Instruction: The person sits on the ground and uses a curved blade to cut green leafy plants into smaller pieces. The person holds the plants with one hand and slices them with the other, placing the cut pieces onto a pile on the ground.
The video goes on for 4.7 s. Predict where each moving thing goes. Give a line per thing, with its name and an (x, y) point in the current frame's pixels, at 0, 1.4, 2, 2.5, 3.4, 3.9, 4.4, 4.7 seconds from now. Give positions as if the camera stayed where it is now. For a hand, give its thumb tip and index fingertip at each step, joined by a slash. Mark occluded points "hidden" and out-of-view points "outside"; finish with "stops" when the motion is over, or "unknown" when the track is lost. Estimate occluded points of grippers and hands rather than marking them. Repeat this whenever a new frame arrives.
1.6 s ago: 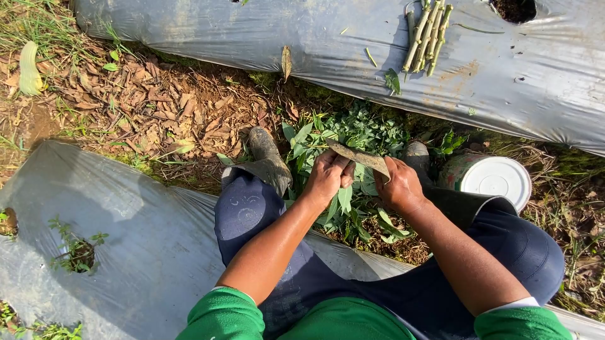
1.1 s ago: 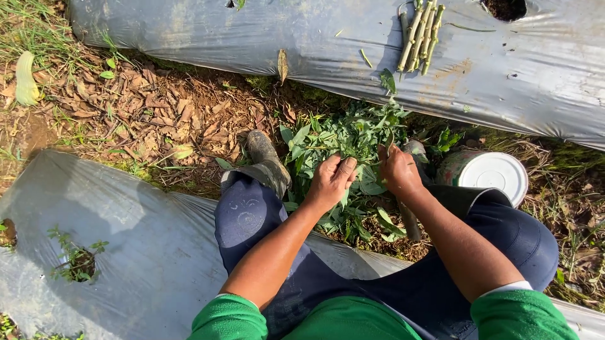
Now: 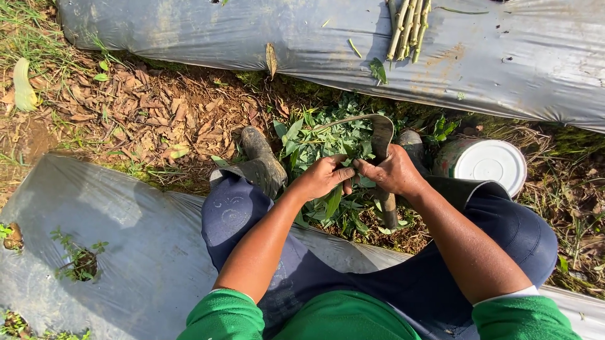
curved sickle with wooden handle: (381, 147) (364, 160) (356, 152) (384, 144) (375, 149) (369, 159) stops
small bunch of green leaves: (346, 172) (329, 165) (339, 162) (344, 156) (343, 171) (329, 167) stops
left hand: (355, 169)/(357, 170) (333, 149)/(338, 170) (338, 153)/(334, 175) (337, 156)/(337, 161) (348, 168)/(349, 178) (330, 148)/(337, 161) (329, 144)/(335, 156) (331, 147)/(337, 155)
right hand: (350, 166)/(363, 168) (354, 161)/(368, 164) (355, 161)/(364, 163) (353, 153)/(359, 146) (352, 166)/(354, 156) (355, 159)/(368, 168) (356, 162)/(370, 166) (357, 161)/(371, 163)

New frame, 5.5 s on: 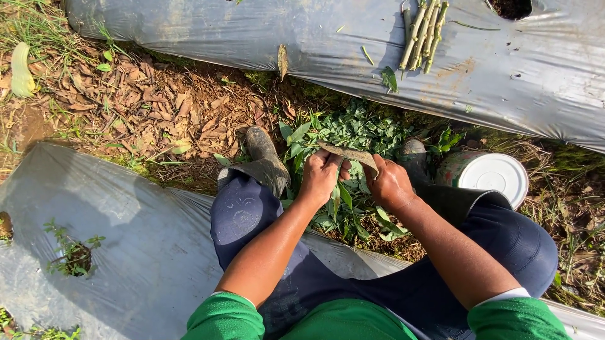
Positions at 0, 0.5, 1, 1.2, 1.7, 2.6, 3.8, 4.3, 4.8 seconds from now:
curved sickle with wooden handle: (372, 164) (362, 159) (395, 149) (385, 151) (387, 152) (372, 163) (381, 153) (388, 155) (390, 157)
small bunch of green leaves: (339, 173) (343, 169) (354, 152) (352, 163) (352, 171) (332, 165) (350, 166) (356, 174) (343, 164)
left hand: (339, 152)/(347, 158) (343, 152)/(346, 167) (352, 156)/(346, 158) (350, 164)/(350, 162) (360, 171)/(360, 179) (333, 149)/(341, 160) (351, 163)/(350, 159) (356, 175)/(356, 178) (344, 155)/(343, 163)
right hand: (363, 169)/(375, 169) (360, 163)/(371, 169) (366, 151)/(367, 154) (356, 159)/(367, 154) (364, 166)/(366, 156) (364, 166)/(379, 172) (353, 163)/(369, 166) (361, 168)/(380, 177) (376, 155)/(374, 157)

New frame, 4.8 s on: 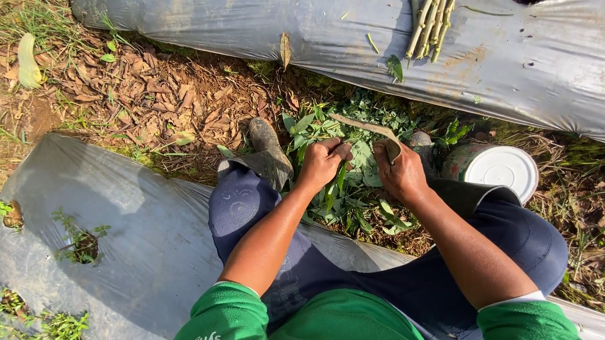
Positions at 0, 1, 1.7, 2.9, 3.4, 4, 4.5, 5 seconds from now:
curved sickle with wooden handle: (392, 148) (371, 155) (394, 141) (390, 146) (373, 154) (369, 155) (395, 143) (393, 144)
small bunch of green leaves: (344, 156) (337, 157) (347, 160) (357, 159) (340, 153) (339, 153) (349, 150) (360, 161)
left hand: (346, 146)/(345, 154) (343, 143)/(349, 150) (349, 143)/(345, 143) (355, 159)/(354, 168) (335, 139)/(339, 144) (337, 141)/(341, 141) (353, 145)/(347, 139) (365, 161)/(363, 164)
right hand: (378, 146)/(376, 148) (368, 162)/(378, 163) (376, 139)/(380, 155) (368, 152)/(367, 143) (364, 156)/(375, 166) (367, 162)/(376, 162) (372, 139)/(372, 152) (366, 156)/(370, 149)

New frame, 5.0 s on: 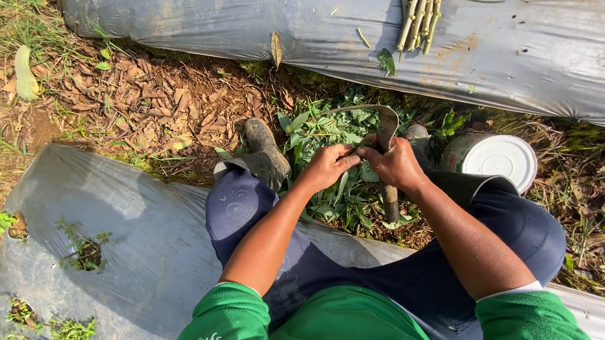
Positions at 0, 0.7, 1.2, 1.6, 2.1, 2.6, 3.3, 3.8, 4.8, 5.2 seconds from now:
curved sickle with wooden handle: (385, 140) (380, 149) (364, 151) (366, 144) (386, 141) (389, 139) (369, 148) (365, 149) (387, 137) (382, 140)
small bunch of green leaves: (353, 158) (338, 148) (332, 154) (336, 153) (348, 155) (355, 159) (340, 147) (336, 149) (346, 147) (353, 157)
left hand: (357, 158)/(356, 161) (336, 138)/(340, 144) (329, 138)/(332, 142) (334, 138)/(333, 141) (348, 149)/(348, 145) (350, 155)/(355, 160) (331, 138)/(335, 148) (326, 136)/(333, 139) (345, 143)/(340, 139) (354, 157)/(355, 156)
right hand: (359, 153)/(363, 145) (364, 146)/(371, 152) (361, 159)/(374, 161) (366, 152)/(376, 157) (357, 150)/(363, 147) (366, 150)/(369, 144) (359, 152)/(371, 156) (357, 153)/(371, 159) (371, 132)/(370, 152) (355, 151)/(367, 158)

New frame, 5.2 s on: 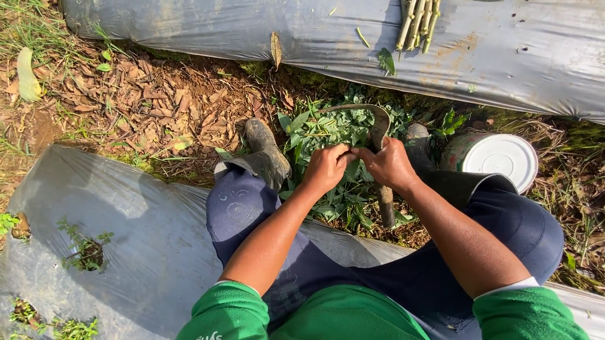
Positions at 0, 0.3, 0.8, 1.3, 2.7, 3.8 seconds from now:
curved sickle with wooden handle: (378, 139) (384, 138) (371, 146) (363, 149) (403, 124) (391, 133)
small bunch of green leaves: (350, 156) (355, 154) (340, 142) (328, 143) (337, 145) hidden
left hand: (351, 156)/(352, 154) (348, 154)/(352, 160) (329, 136)/(333, 143) (325, 131)/(331, 140) (339, 147)/(339, 140) (316, 176)/(301, 151)
right hand: (351, 150)/(363, 157) (363, 151)/(358, 145) (360, 146)/(370, 153) (356, 151)/(369, 157) (378, 132)/(381, 125) (373, 132)/(369, 133)

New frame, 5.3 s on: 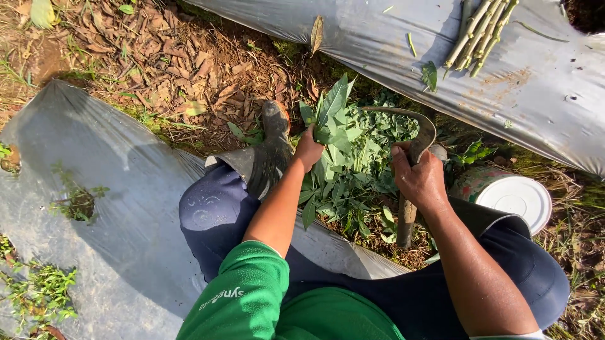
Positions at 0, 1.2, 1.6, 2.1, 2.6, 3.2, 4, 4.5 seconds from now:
curved sickle with wooden handle: (418, 149) (413, 154) (409, 156) (415, 162) (419, 155) (412, 157) (410, 154) (425, 154)
large bunch of green leaves: (328, 123) (371, 147) (372, 148) (361, 144) (380, 152) (375, 157) (377, 162) (374, 147)
left hand: (322, 141)/(315, 123) (364, 168)/(380, 127) (386, 158)/(371, 118) (359, 137)/(349, 93) (375, 168)/(381, 124) (373, 169)/(372, 133) (377, 183)/(390, 140) (367, 159)/(362, 136)
right hand: (397, 148)/(393, 151) (376, 162)/(387, 147) (378, 159)/(380, 158) (383, 160)/(388, 148) (386, 150)/(404, 126) (381, 154)/(381, 144) (374, 163)/(381, 147) (384, 155)/(397, 134)

